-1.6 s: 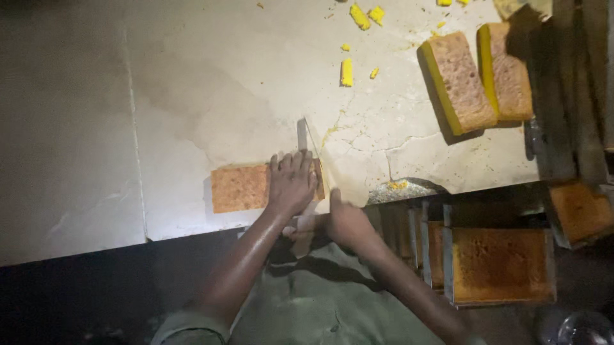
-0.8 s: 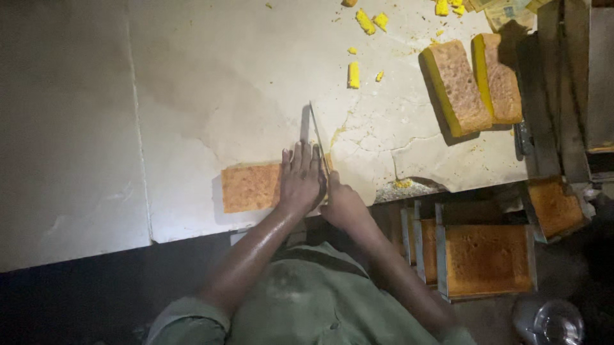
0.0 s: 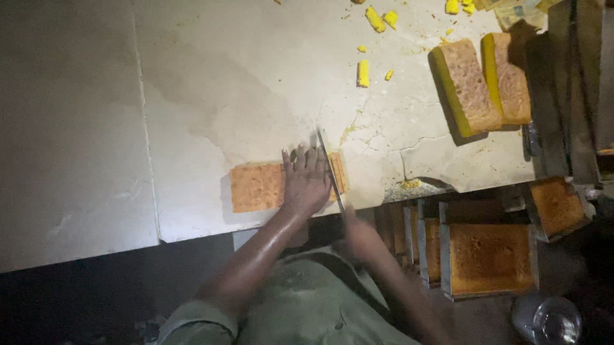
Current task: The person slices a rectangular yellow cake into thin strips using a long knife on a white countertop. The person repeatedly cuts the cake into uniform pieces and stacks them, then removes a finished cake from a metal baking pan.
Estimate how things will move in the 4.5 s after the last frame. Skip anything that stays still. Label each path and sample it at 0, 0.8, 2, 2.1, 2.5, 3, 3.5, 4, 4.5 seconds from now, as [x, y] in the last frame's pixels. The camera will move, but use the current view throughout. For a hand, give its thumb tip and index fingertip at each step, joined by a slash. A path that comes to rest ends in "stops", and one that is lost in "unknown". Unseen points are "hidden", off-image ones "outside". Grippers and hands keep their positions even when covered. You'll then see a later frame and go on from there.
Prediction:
long knife: [335, 185] [335, 203] [336, 206] [331, 194] [330, 187] [318, 158] [322, 170] [324, 187] [328, 202]
right hand: [342, 236]/[348, 209] [345, 264]/[349, 232] [337, 252]/[350, 234] [336, 237]/[348, 224] [337, 232]/[339, 216] [321, 208]/[331, 185] [325, 223]/[336, 191] [336, 238]/[340, 207] [335, 249]/[338, 222]

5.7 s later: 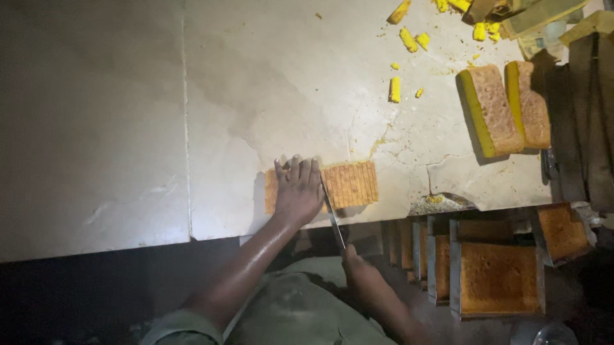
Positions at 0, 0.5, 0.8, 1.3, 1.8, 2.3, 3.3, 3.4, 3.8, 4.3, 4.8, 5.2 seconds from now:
long knife: [334, 220] [323, 181] [323, 196] [330, 222] [322, 182] [318, 173] [318, 201] [316, 189] [322, 217] [321, 218] [311, 174] [313, 184]
left hand: [319, 186]/[312, 160] [318, 185]/[311, 158] [317, 186]/[309, 159] [317, 187]/[309, 160] [317, 186]/[308, 160] [313, 189]/[307, 159] [312, 188]/[302, 158] [310, 187]/[302, 159] [311, 188]/[303, 160] [309, 187]/[300, 158] stops
right hand: [327, 276]/[344, 238] [322, 238]/[331, 210] [315, 257]/[335, 223] [333, 268]/[342, 247] [322, 235]/[328, 212] [316, 223]/[325, 191] [320, 251]/[327, 221] [319, 239]/[326, 207] [325, 266]/[327, 245] [310, 278]/[327, 226] [312, 229]/[320, 204] [312, 239]/[322, 208]

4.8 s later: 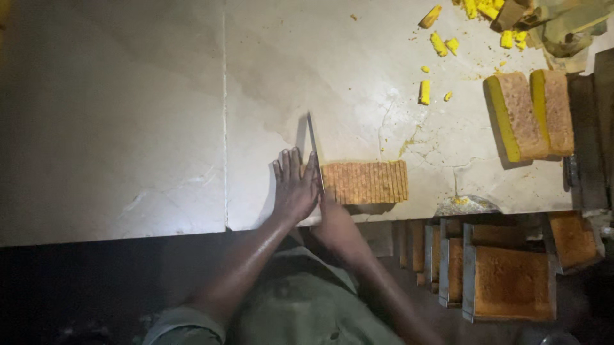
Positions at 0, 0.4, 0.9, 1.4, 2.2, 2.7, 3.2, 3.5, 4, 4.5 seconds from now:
long knife: [319, 171] [320, 180] [319, 200] [324, 218] [316, 219] [336, 164] [370, 166] [344, 153] [78, 191] [146, 144]
rectangular yellow cake with brown top: [354, 183] [354, 183] [354, 183] [354, 183] [354, 183] [354, 183] [322, 218] [249, 230] outside outside
thin brown cake end slice: hidden hidden hidden hidden [304, 181] [284, 176] [282, 121] [500, 4] stops
left hand: [315, 178]/[309, 153] [313, 181]/[307, 153] [313, 182]/[307, 152] [310, 181]/[304, 152] [304, 180]/[299, 151] [288, 186]/[281, 162] [270, 168]/[248, 141] [256, 241]/[246, 205] [96, 245]/[57, 240] [87, 234]/[57, 233]
right hand: [317, 225]/[326, 200] [316, 235]/[328, 204] [313, 245]/[331, 234] [307, 283]/[330, 246] [306, 281]/[320, 244] [326, 218]/[338, 204] [377, 210]/[382, 200] [347, 196]/[355, 191] [126, 230]/[111, 216] [179, 189]/[180, 171]

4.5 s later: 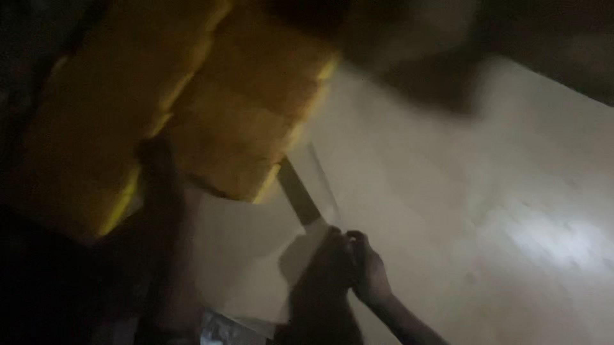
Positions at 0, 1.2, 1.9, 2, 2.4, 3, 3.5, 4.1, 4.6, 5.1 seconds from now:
long knife: [332, 201] outside outside outside [604, 296] [558, 325] [570, 336] [575, 339] [545, 293] [535, 314]
rectangular yellow cake with brown top: outside outside outside outside [564, 304] [560, 300] [521, 291] stops
thin yellow cake end slice: hidden hidden hidden hidden hidden hidden hidden [603, 298] outside outside
left hand: [235, 246]/[216, 236] outside outside outside [507, 287]/[493, 252] [574, 341]/[586, 281] [590, 317]/[588, 276] [592, 318]/[590, 300] [561, 307]/[559, 281] [574, 308]/[571, 276]
right hand: [346, 251]/[350, 234] outside outside outside [596, 341]/[584, 335] outside outside outside outside/[547, 331] outside

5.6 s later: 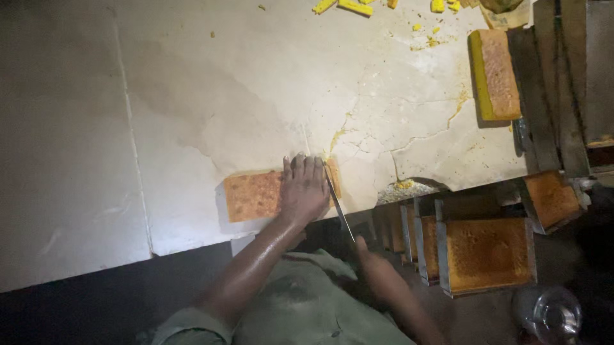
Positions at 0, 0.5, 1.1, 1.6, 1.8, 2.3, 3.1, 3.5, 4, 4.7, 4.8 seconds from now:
long knife: [342, 216] [327, 176] [324, 172] [323, 172] [329, 188] [320, 169] [336, 213] [320, 173] [318, 172] [314, 168] [323, 194]
left hand: [325, 181]/[315, 157] [324, 183]/[314, 157] [321, 182]/[310, 156] [319, 183]/[309, 156] [319, 183]/[309, 157] [319, 183]/[308, 156] [315, 181]/[305, 156] stops
right hand: [348, 260]/[356, 238] [327, 234]/[338, 201] [327, 231]/[337, 198] [322, 224]/[334, 196] [334, 225]/[336, 218] [323, 224]/[332, 201] [342, 242]/[342, 243] [324, 227]/[333, 204] [316, 221]/[326, 198] [314, 225]/[325, 195] [322, 248]/[340, 216]

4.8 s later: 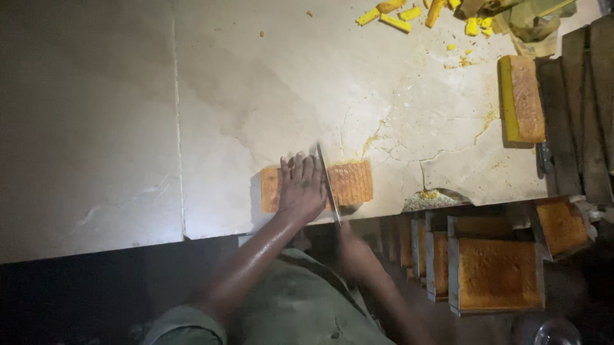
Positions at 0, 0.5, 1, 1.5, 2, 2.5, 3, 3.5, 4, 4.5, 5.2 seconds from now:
long knife: [332, 198] [323, 171] [325, 176] [323, 191] [326, 211] [328, 216] [315, 175] [319, 183] [320, 207] [325, 217] [317, 207]
left hand: [322, 186]/[314, 158] [322, 183]/[313, 156] [320, 184]/[310, 156] [317, 183]/[307, 156] [315, 184]/[306, 158] [313, 185]/[305, 157] [310, 187]/[303, 162] [314, 185]/[303, 159] stops
right hand: [326, 252]/[346, 222] [319, 225]/[332, 199] [321, 226]/[333, 200] [322, 244]/[336, 215] [333, 265]/[339, 236] [329, 267]/[341, 247] [305, 222]/[319, 195] [321, 234]/[332, 202] [321, 251]/[331, 240] [320, 255]/[324, 223] [318, 259]/[319, 243]

